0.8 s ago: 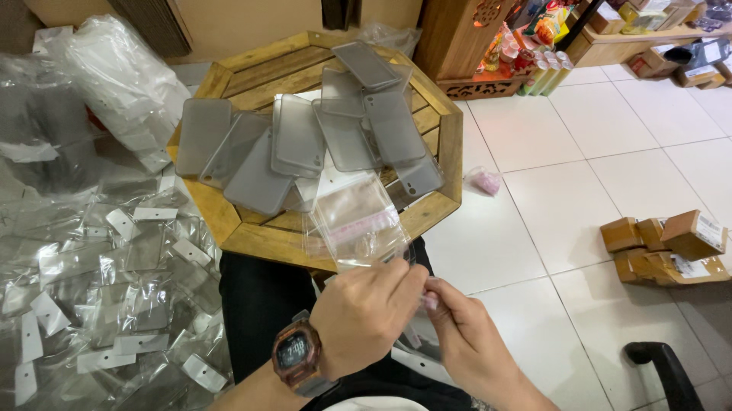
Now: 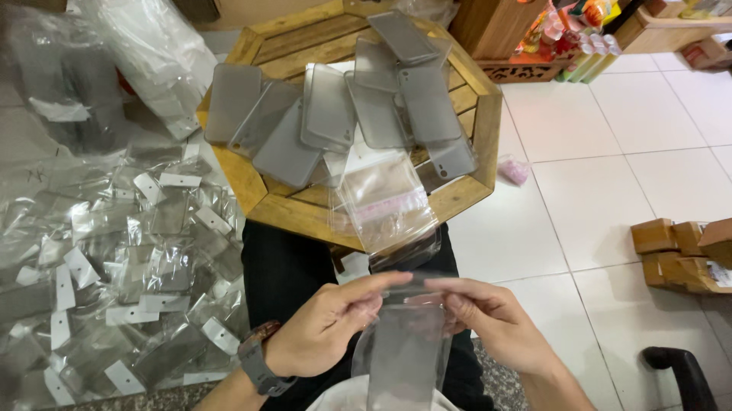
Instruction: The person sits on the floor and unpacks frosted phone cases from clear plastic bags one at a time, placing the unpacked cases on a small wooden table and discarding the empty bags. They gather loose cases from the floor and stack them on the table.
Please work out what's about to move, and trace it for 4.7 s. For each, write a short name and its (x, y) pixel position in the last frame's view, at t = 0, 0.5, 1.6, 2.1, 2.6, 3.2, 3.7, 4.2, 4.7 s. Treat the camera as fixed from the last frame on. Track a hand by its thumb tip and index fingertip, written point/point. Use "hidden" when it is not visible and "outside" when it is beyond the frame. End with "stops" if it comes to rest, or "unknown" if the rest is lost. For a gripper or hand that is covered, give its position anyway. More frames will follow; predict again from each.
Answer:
frosted phone case in clear bag: (406, 348) (402, 371) hidden hidden hidden hidden hidden hidden hidden
clear plastic bag with white header: (387, 200) (387, 200) (387, 200) (367, 209) (367, 207) (501, 139) (511, 262) (426, 289) (411, 279)
frosted grey phone case: (288, 148) (288, 148) (288, 148) (288, 148) (288, 148) (288, 148) (291, 142) (346, 162) (405, 262)
thin adhesive backing strips: (364, 306) (318, 330) (292, 256) (306, 248) (308, 228) hidden hidden (239, 112) hidden
left hand: (370, 310)/(404, 293) (337, 351)/(348, 352) (317, 247)/(315, 241) (333, 236)/(331, 235) (334, 219)/(334, 214) (372, 220)/(362, 204) (371, 126)/(356, 134) (278, 109)/(275, 130) (425, 233)/(398, 218)
right hand: (452, 300)/(428, 285) (433, 342)/(423, 319) (392, 256)/(383, 227) (382, 214)/(379, 215) (385, 227)/(375, 224) (558, 168)/(516, 182) (526, 243)/(484, 240) (473, 262)/(448, 245) (455, 286)/(434, 272)

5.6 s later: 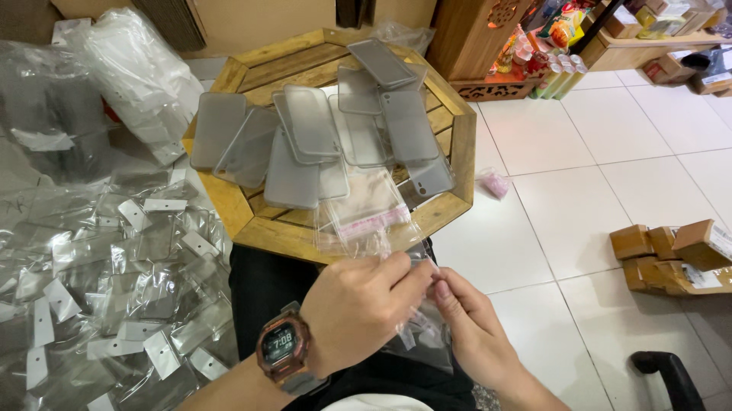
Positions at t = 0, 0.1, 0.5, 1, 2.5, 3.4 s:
clear plastic bag with white header: (421, 320) (423, 328) (414, 319) (403, 355) hidden hidden
frosted grey phone case: (421, 325) (423, 332) (415, 326) (401, 363) hidden hidden
clear plastic bag with white header: (366, 211) (366, 211) (366, 211) (366, 211) (366, 211) (406, 220)
thin adhesive backing strips: hidden hidden (270, 212) (327, 294) hidden (188, 140)
left hand: (418, 298)/(424, 266) (415, 299)/(418, 274) (261, 205)/(300, 239) (369, 316)/(395, 305) (186, 290)/(193, 288) (219, 120)/(187, 144)
right hand: (443, 285)/(418, 276) (435, 296)/(418, 284) (475, 274)/(435, 268) (437, 306)/(414, 293) (412, 252)/(435, 233) (452, 205)/(434, 189)

